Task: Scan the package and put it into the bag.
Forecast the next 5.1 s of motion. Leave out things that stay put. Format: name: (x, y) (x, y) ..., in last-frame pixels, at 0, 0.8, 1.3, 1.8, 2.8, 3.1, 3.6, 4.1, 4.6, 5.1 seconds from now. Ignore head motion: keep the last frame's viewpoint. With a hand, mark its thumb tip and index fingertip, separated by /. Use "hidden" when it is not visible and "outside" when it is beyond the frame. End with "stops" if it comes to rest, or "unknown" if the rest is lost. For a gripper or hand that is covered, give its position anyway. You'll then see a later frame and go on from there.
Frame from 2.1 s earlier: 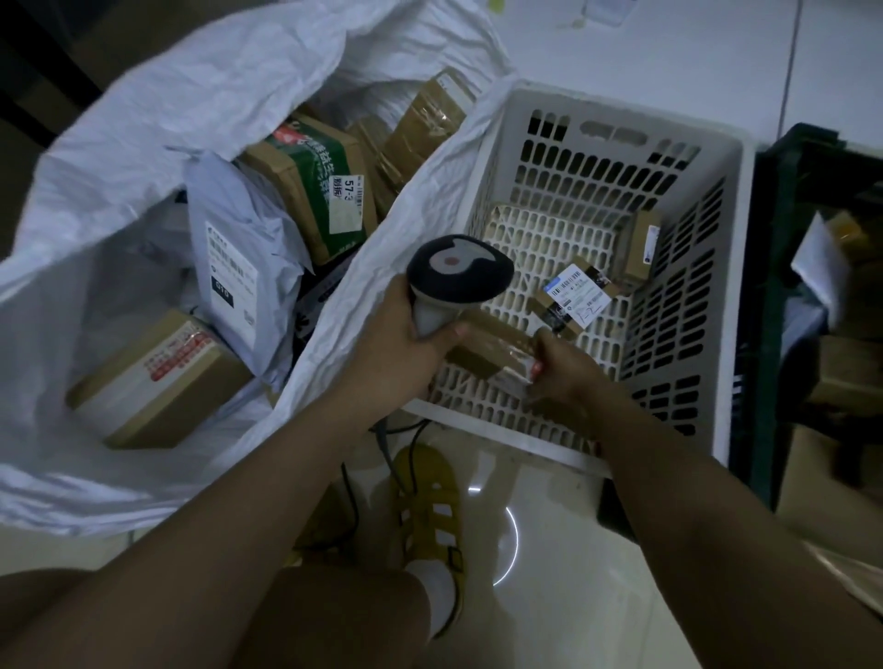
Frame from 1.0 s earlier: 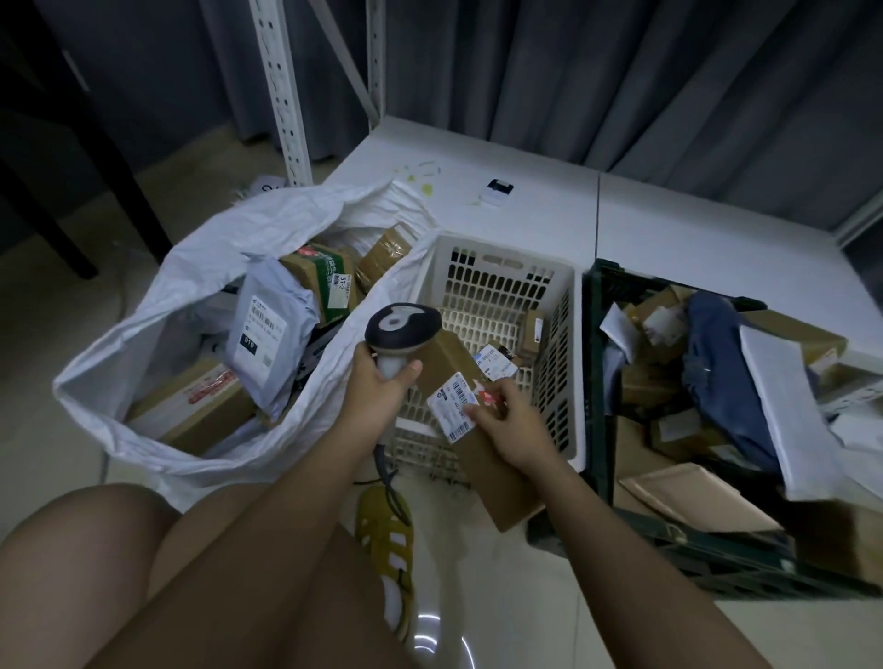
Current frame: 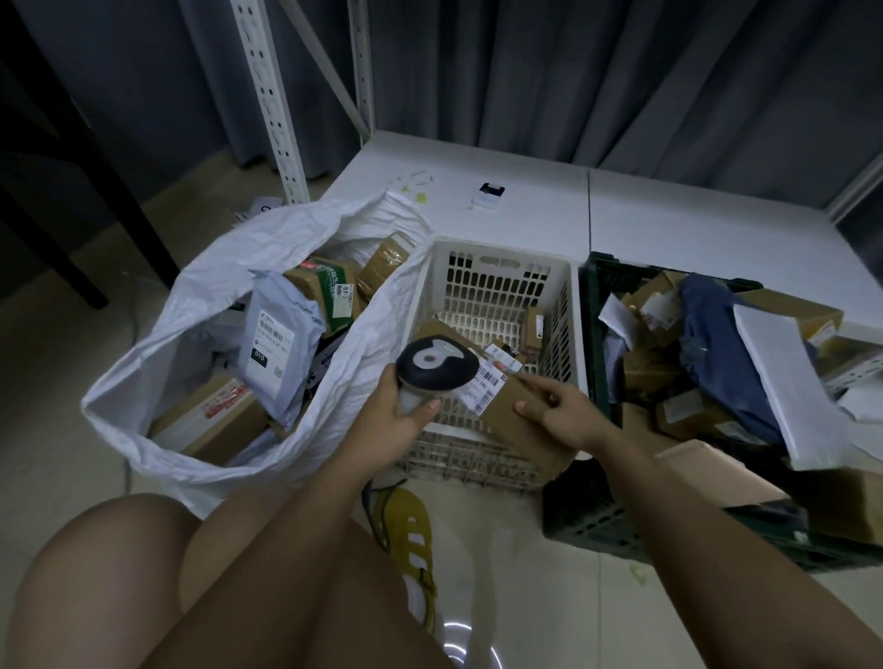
handheld barcode scanner: (433, 370) (425, 377) (313, 270) (60, 254) (104, 265) (10, 192) (2, 165) (66, 205) (279, 217) (467, 246)
long cardboard box with red tape: (494, 397) (486, 382) (424, 331) (271, 318) (260, 281) (290, 254) (214, 318) (223, 332) stops
large white woven sack: (255, 352) (255, 352) (255, 352) (255, 352) (295, 371) (275, 359) (294, 339) (304, 361) (258, 352) (258, 352)
left hand: (441, 394)/(417, 351) (428, 405)/(409, 358) (332, 301)/(295, 264) (79, 291)/(37, 269) (123, 299)/(99, 282) (53, 230)/(4, 206) (48, 205)/outside (104, 236)/(52, 213) (294, 267)/(254, 211) (471, 287)/(444, 244)
right hand: (518, 399)/(515, 370) (510, 388)/(509, 353) (430, 328)/(436, 290) (251, 313)/(249, 281) (258, 296)/(269, 260) (274, 249)/(279, 221) (203, 299)/(214, 294) (327, 299)/(318, 308) (479, 295)/(459, 300) (593, 358)/(579, 362)

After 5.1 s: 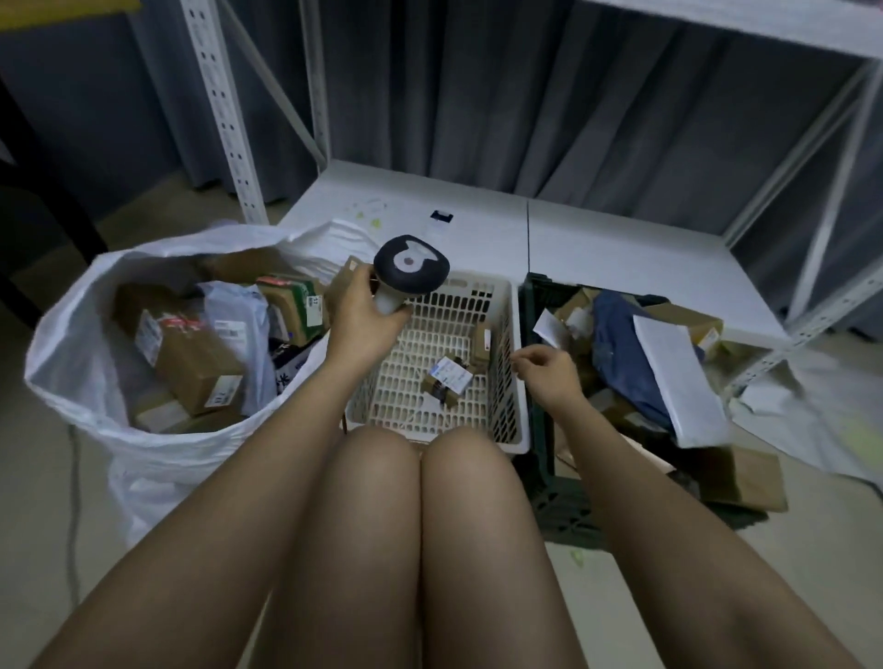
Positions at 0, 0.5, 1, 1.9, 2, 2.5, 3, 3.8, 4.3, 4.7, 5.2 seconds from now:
handheld barcode scanner: (408, 270) (415, 299) (409, 318) (386, 266) (376, 262) (360, 280) (389, 313) (383, 316) (236, 293) (198, 310) (273, 295)
small box with black tape and blue-white label: (448, 378) (448, 378) (444, 376) (437, 305) (432, 295) (417, 314) (438, 305) (427, 300) (330, 280) (303, 356) (300, 357)
left hand: (413, 304)/(390, 269) (415, 316)/(405, 295) (411, 333)/(403, 322) (398, 283)/(372, 262) (395, 279)/(361, 257) (379, 300)/(348, 275) (396, 334)/(379, 301) (389, 339)/(371, 304) (264, 310)/(220, 291) (223, 328)/(174, 306) (292, 317)/(261, 294)
right hand: (519, 362)/(508, 365) (456, 365)/(459, 365) (442, 400)/(469, 363) (450, 312)/(463, 298) (442, 307)/(463, 284) (436, 299)/(443, 306) (452, 308)/(461, 314) (447, 304)/(449, 306) (349, 279)/(364, 286) (298, 342)/(302, 309) (367, 318)/(364, 307)

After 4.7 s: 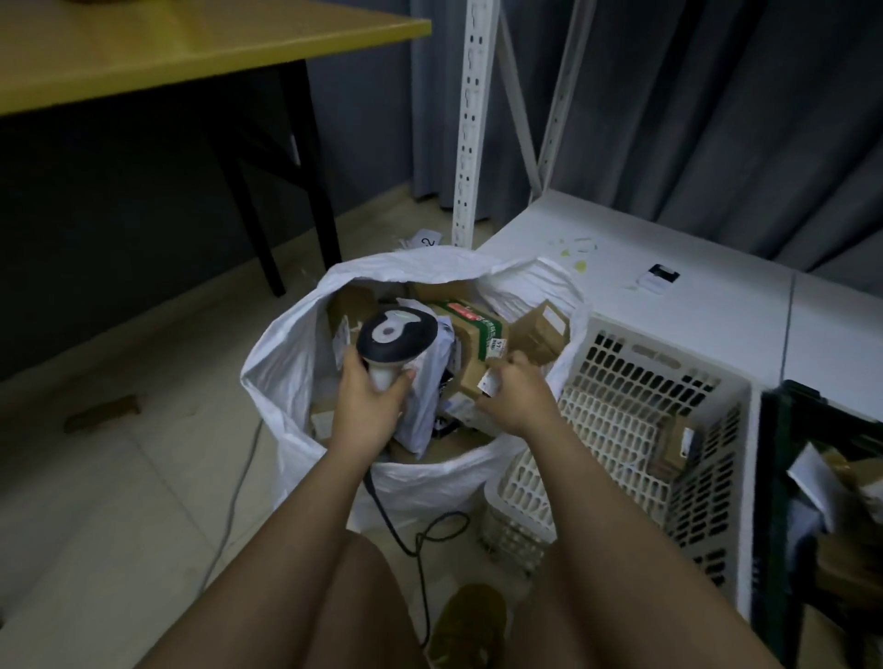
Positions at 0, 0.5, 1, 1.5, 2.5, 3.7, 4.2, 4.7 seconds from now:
handheld barcode scanner: (395, 341) (470, 343) (656, 356) (624, 369) (563, 343) (462, 350) (467, 352) (504, 377)
small flat cardboard box with white labels: (673, 447) (673, 447) (673, 447) (677, 434) (624, 408) (530, 412) (571, 390) (569, 384)
left hand: (411, 367)/(376, 330) (483, 375)/(458, 339) (660, 384)/(638, 344) (628, 388)/(615, 366) (588, 375)/(542, 334) (483, 387)/(456, 349) (482, 384)/(456, 342) (512, 408)/(493, 368)
right hand: (475, 395)/(489, 356) (561, 391)/(559, 375) (679, 451)/(679, 449) (656, 447)/(681, 444) (671, 448)/(655, 400) (572, 438)/(563, 401) (579, 409)/(589, 401) (563, 413)/(582, 401)

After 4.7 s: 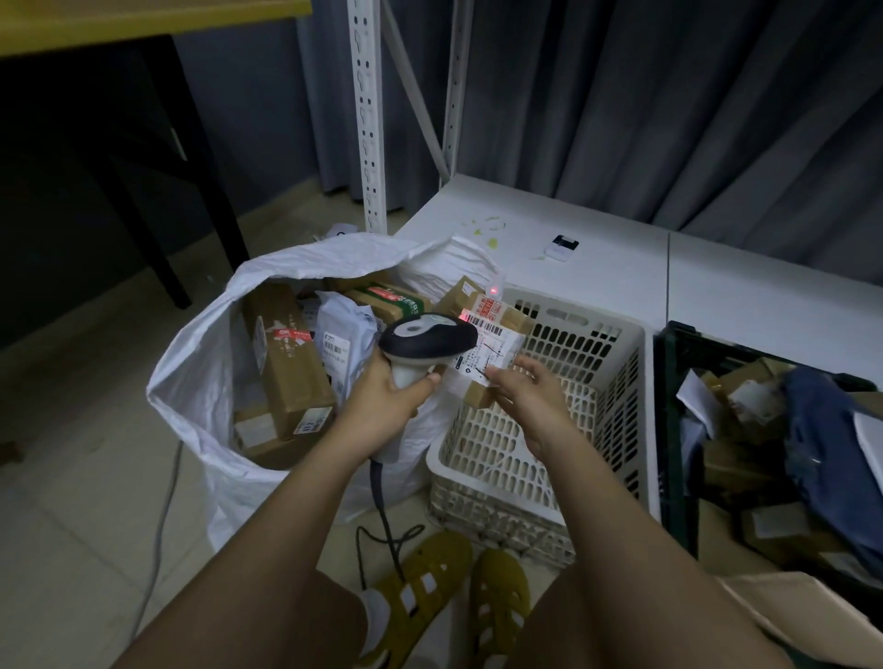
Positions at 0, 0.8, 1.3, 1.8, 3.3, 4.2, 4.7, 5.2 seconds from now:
handheld barcode scanner: (425, 343) (298, 328) (289, 337) (295, 348) outside outside outside outside
small flat cardboard box with white labels: (487, 343) (434, 298) (353, 374) (328, 439) hidden hidden hidden hidden
white padded mailer: (872, 444) (872, 444) (872, 444) (872, 444) (872, 444) (880, 501) outside (831, 348)
left hand: (436, 371)/(414, 337) (319, 353)/(275, 320) (311, 363)/(271, 333) (317, 374)/(280, 343) outside/(842, 351) outside outside outside
right hand: (485, 371)/(501, 358) (437, 321)/(463, 307) (380, 383)/(382, 350) (343, 426)/(344, 426) (821, 443)/(809, 379) outside outside outside

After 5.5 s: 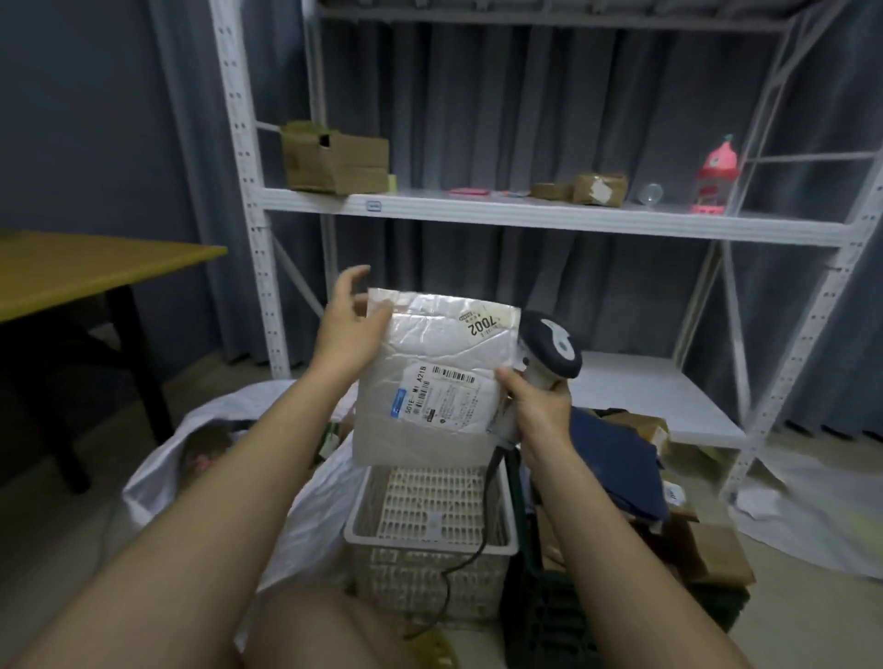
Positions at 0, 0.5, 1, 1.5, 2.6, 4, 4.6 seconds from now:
handheld barcode scanner: (548, 352) (412, 341) (371, 411) (362, 400) (379, 412) (635, 486) (672, 472)
white padded mailer: (433, 378) (304, 370) (309, 378) (299, 393) (320, 371) (234, 505) (234, 505)
dark blue plastic mailer: (615, 461) (615, 461) (615, 461) (615, 461) (615, 461) (615, 461) (599, 446)
left hand: (387, 298)/(375, 269) (253, 358)/(260, 341) (270, 355)/(281, 345) (260, 366)/(269, 357) (292, 387)/(301, 370) (544, 446)/(540, 439) (584, 422)/(576, 403)
right hand: (493, 365)/(523, 358) (391, 367)/(403, 357) (380, 442)/(391, 441) (365, 432)/(376, 431) (367, 428)/(373, 423) (611, 495)/(618, 505) (647, 482)/(653, 491)

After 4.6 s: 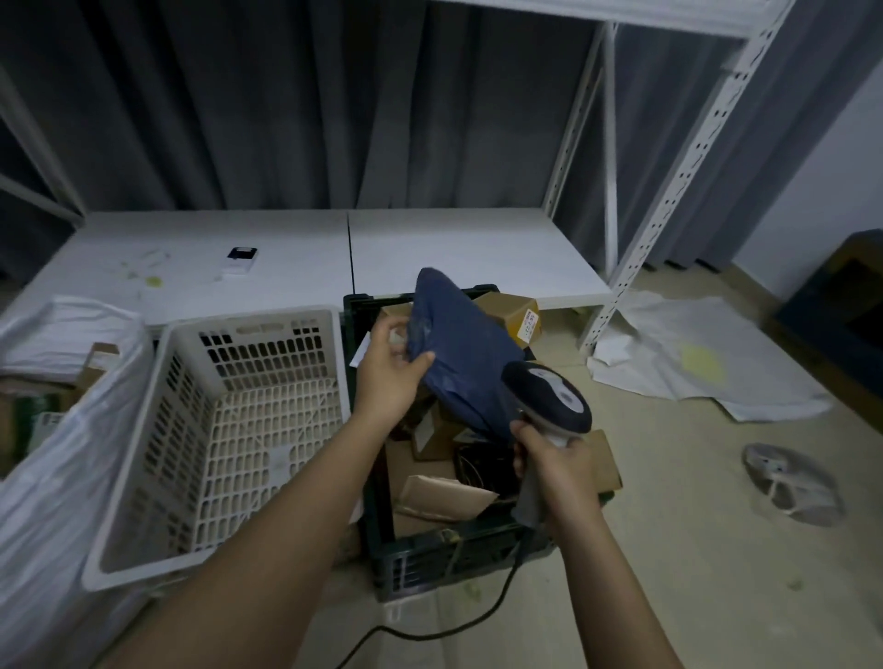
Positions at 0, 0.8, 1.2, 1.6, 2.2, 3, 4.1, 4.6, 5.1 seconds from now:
handheld barcode scanner: (546, 406) (167, 341) (6, 335) (99, 327) outside outside outside outside outside
dark blue plastic mailer: (462, 348) (164, 404) (23, 397) (4, 402) (40, 476) outside outside outside outside
left hand: (428, 350)/(415, 321) outside outside outside outside outside outside outside outside
right hand: (515, 425)/(523, 435) (89, 429)/(150, 388) outside (26, 384)/(74, 374) outside outside outside outside outside

